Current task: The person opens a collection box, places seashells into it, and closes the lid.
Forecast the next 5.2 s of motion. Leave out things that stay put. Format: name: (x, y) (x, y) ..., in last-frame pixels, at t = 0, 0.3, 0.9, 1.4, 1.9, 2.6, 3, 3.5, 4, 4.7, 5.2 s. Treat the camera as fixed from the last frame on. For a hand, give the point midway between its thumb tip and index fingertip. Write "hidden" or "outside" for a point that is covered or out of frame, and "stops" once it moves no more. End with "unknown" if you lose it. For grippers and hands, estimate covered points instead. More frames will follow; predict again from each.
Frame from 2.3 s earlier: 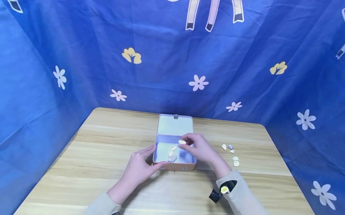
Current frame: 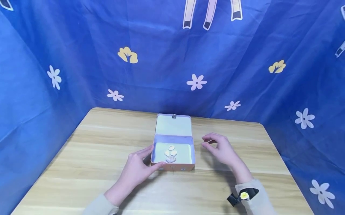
white teardrop-shaped seashell: hidden hidden (223, 146) (222, 146) (219, 143) (208, 142) (200, 143) (189, 143) (178, 144) (171, 145) (168, 147)
right hand: (193, 142) (205, 144) (213, 145) (212, 146) (209, 144) (197, 143) (189, 143) (177, 144) (167, 146) (160, 147) (156, 149)

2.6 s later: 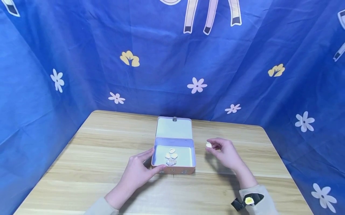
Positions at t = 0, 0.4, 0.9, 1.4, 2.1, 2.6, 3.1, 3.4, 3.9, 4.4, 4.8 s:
white teardrop-shaped seashell: (209, 145) (201, 145) (189, 146) (179, 146) (172, 147) (168, 150) (166, 150) stops
right hand: (198, 146) (190, 146) (178, 147) (168, 148) (160, 150) (157, 151) (157, 151) (161, 151) (178, 148) (199, 147) (214, 146)

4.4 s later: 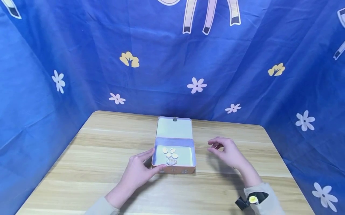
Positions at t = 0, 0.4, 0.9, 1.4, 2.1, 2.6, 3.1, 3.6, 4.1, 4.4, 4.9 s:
blue-gray round seashell: (229, 149) (229, 149) (229, 149) (230, 148) (230, 149) (230, 150) (229, 151) (229, 145) (221, 142) (216, 141) (207, 140)
right hand: (199, 147) (214, 146) (224, 144) (220, 147) (219, 149) (220, 151) (220, 152) (219, 144) (211, 142) (205, 140) (196, 139)

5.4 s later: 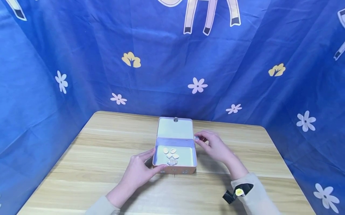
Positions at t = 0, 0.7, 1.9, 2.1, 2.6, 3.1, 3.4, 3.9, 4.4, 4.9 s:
blue-gray round seashell: (197, 139) (179, 143) (165, 152) (161, 157) stops
right hand: (185, 139) (168, 145) (154, 153) (156, 151) (174, 145) (203, 144) (216, 145) (224, 149) (224, 154) (223, 155)

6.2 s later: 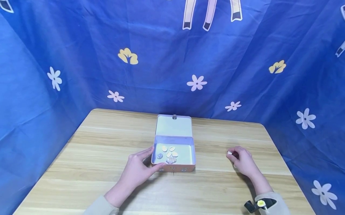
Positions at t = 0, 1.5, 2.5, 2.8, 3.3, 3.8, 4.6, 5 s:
tiny white seashell: (230, 153) (185, 143) (173, 147) (174, 151) stops
right hand: (219, 154) (173, 145) (161, 149) (161, 148) (179, 142) (207, 147) (224, 160) (224, 161)

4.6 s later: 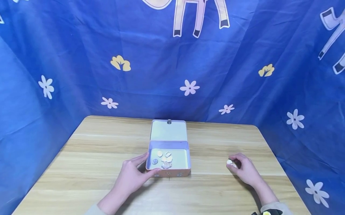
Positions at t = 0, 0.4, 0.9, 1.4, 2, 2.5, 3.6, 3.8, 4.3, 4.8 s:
white oval seashell: (230, 162) (228, 163) (227, 162) (225, 160) (221, 154) (209, 149) (184, 147) (180, 148) (172, 150) (167, 151)
right hand: (219, 163) (219, 164) (218, 162) (216, 161) (211, 155) (199, 150) (173, 150) (169, 151) (160, 153) (157, 154)

